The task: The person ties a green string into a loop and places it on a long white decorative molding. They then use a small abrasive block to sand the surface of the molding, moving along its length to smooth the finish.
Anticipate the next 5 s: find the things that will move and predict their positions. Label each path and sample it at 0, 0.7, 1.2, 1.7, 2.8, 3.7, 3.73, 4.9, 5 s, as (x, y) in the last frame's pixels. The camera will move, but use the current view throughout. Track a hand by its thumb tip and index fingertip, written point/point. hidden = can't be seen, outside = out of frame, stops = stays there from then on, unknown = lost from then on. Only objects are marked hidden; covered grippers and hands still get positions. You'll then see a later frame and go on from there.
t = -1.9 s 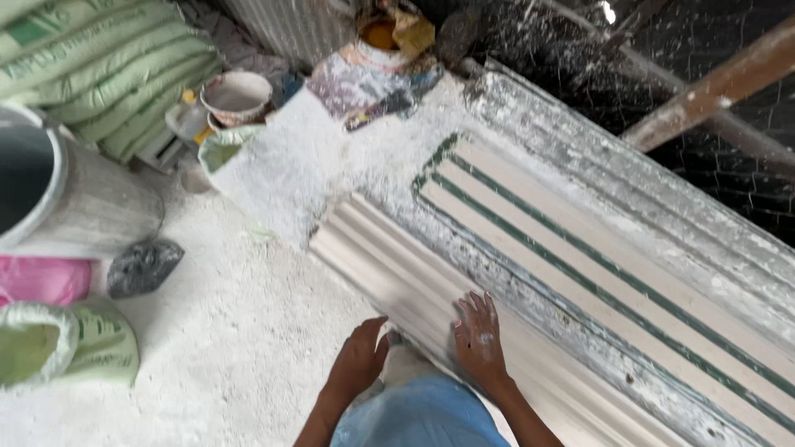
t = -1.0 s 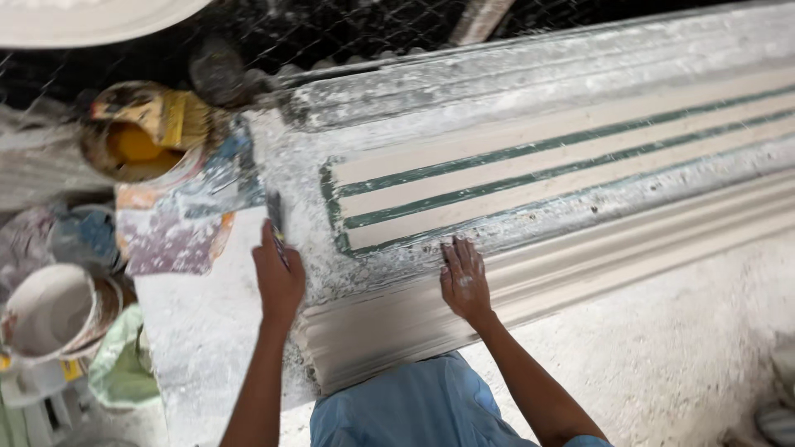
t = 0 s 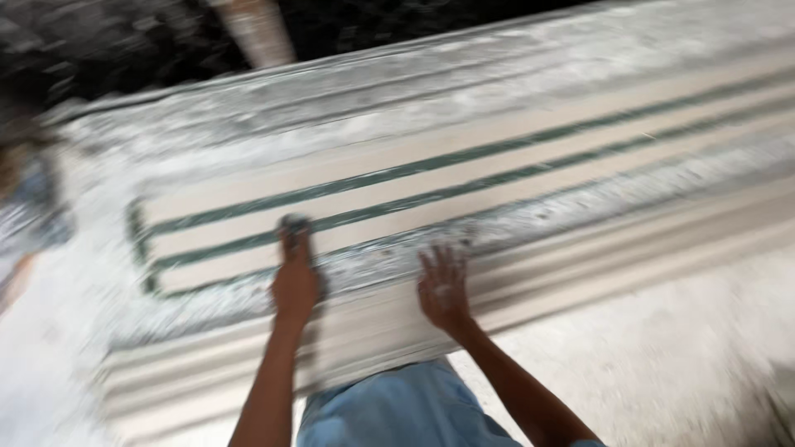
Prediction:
small dark hand scraper: (294, 235) (90, 257) (110, 236) (111, 217) (115, 201) (121, 199) (119, 200) (174, 193) (229, 183)
left hand: (304, 271)/(299, 225) (128, 293)/(128, 245) (139, 270)/(156, 233) (128, 251)/(162, 220) (119, 219)/(179, 209) (94, 224)/(150, 217) (96, 224)/(152, 217) (179, 210)/(224, 206) (218, 203)/(255, 199)
right hand: (416, 273)/(420, 246) (167, 229)/(162, 202) (196, 230)/(191, 218) (188, 231)/(181, 222) (343, 206)/(348, 184) stops

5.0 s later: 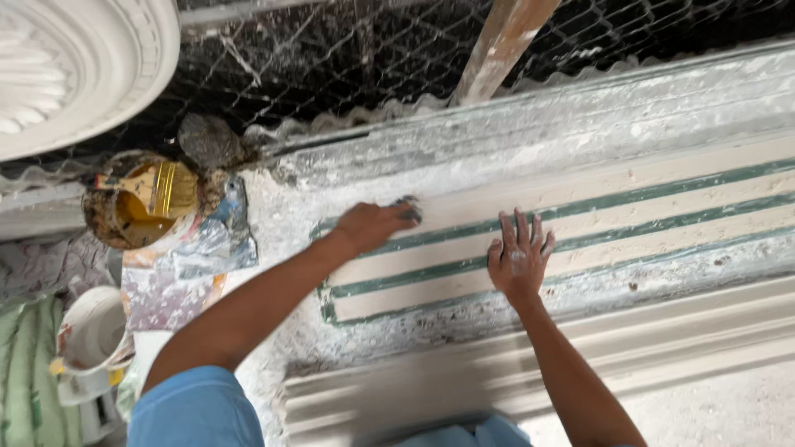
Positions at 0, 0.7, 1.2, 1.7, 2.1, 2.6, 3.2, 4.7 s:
small dark hand scraper: (401, 212) (334, 226) (371, 220) (402, 211) (397, 209) (412, 209) (495, 198) (556, 171)
left hand: (373, 227)/(408, 224) (317, 238)/(366, 235) (360, 231)/(401, 231) (386, 220)/(422, 222) (376, 220)/(418, 221) (413, 226)/(435, 211) (498, 213)/(507, 210) (560, 185)/(561, 178)
right hand: (498, 238)/(503, 213) (496, 241)/(503, 214) (496, 242)/(502, 215) (490, 242)/(498, 216) (487, 237)/(494, 213) (600, 211)/(611, 184) stops

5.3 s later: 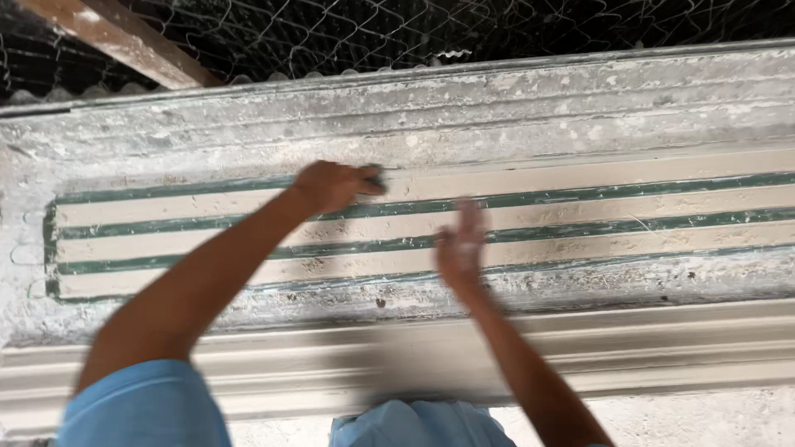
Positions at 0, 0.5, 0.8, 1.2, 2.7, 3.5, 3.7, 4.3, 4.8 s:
small dark hand scraper: (368, 180) (386, 185) (434, 171) (379, 178) (482, 172) (466, 166) (479, 164) (475, 173) (512, 159)
left hand: (346, 201)/(377, 196) (386, 199)/(389, 183) (442, 187)/(456, 168) (370, 195)/(397, 190) (468, 185)/(487, 190) (452, 182)/(477, 176) (464, 180)/(496, 177) (478, 191)/(491, 180) (493, 175)/(515, 169)
right hand: (443, 226)/(462, 194) (539, 211)/(556, 186) (538, 213)/(556, 190) (535, 210)/(555, 185) (537, 211)/(554, 183) (515, 215)/(531, 187) (544, 224)/(553, 192) (621, 200)/(629, 175) (630, 195)/(639, 168)

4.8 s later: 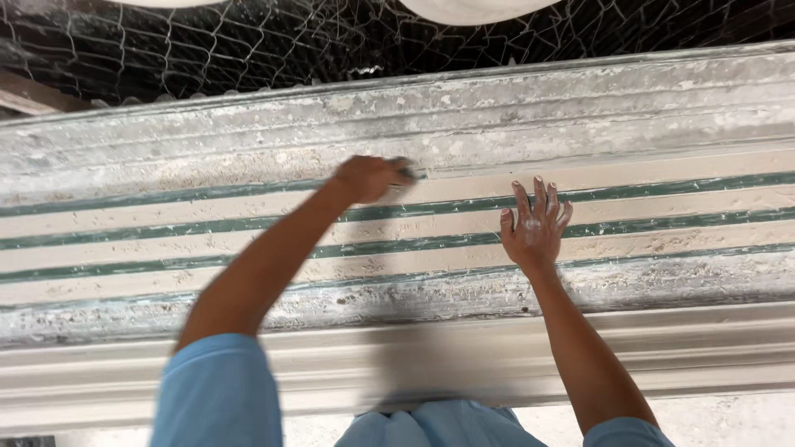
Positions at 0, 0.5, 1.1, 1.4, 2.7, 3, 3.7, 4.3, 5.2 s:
small dark hand scraper: (399, 173) (448, 169) (436, 181) (477, 171) (432, 176) (499, 166) (443, 182) (413, 190) (456, 179)
left hand: (380, 188)/(405, 181) (420, 179)/(450, 184) (427, 196)/(441, 196) (465, 188)/(470, 188) (424, 191)/(452, 175) (479, 180)/(504, 175) (428, 190)/(461, 189) (409, 199)/(437, 197) (443, 193)/(475, 190)
right hand: (506, 207)/(515, 181) (512, 206)/(518, 183) (518, 205)/(523, 182) (515, 205)/(529, 180) (645, 184)/(656, 165) (643, 193)/(649, 168) (649, 195)/(653, 169) stops

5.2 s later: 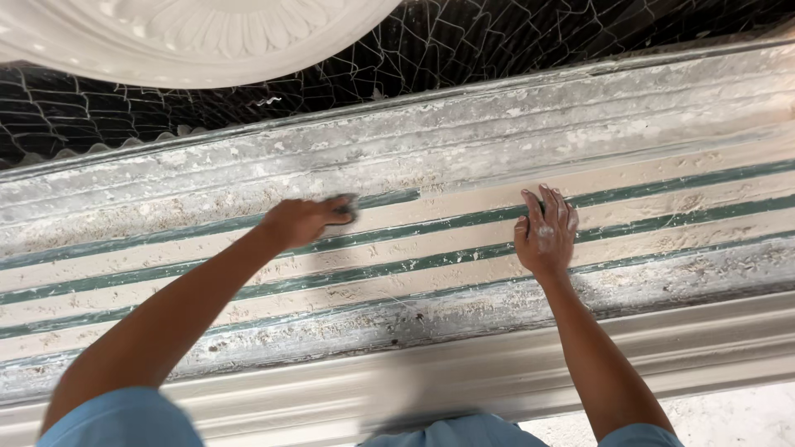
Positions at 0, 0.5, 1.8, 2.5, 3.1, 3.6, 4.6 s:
small dark hand scraper: (338, 210) (402, 196) (455, 190) (486, 172) (500, 184) (550, 175) (547, 166)
left hand: (325, 224)/(360, 218) (386, 203)/(414, 206) (456, 207)/(460, 207) (471, 185)/(501, 181) (485, 192)/(515, 189) (522, 186)/(551, 187) (531, 173)/(556, 174)
right hand: (524, 216)/(525, 189) (525, 215)/(527, 188) (522, 219)/(536, 190) (537, 205)/(540, 187) (641, 206)/(644, 180) (636, 210)/(639, 184) (678, 258)/(687, 231)

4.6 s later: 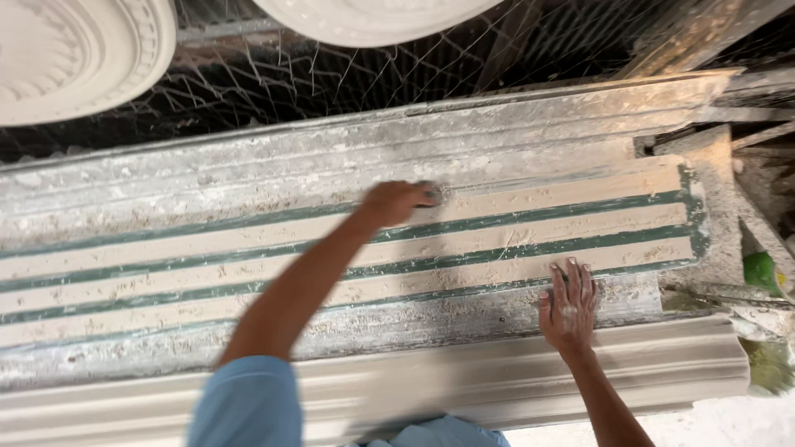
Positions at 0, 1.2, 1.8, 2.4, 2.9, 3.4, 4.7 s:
small dark hand scraper: (424, 195) (507, 194) (503, 182) (476, 181) (514, 178) (424, 201) (565, 182)
left hand: (407, 201)/(433, 202) (486, 197)/(515, 203) (495, 188)/(519, 192) (461, 193)/(489, 194) (501, 191)/(523, 186) (410, 210)/(437, 208) (550, 195)/(568, 195)
right hand: (543, 289)/(552, 263) (532, 289)/(546, 262) (530, 285)/(544, 257) (642, 253)/(648, 229) (640, 252)/(649, 230) (608, 215)/(619, 189) (605, 222)/(618, 197)

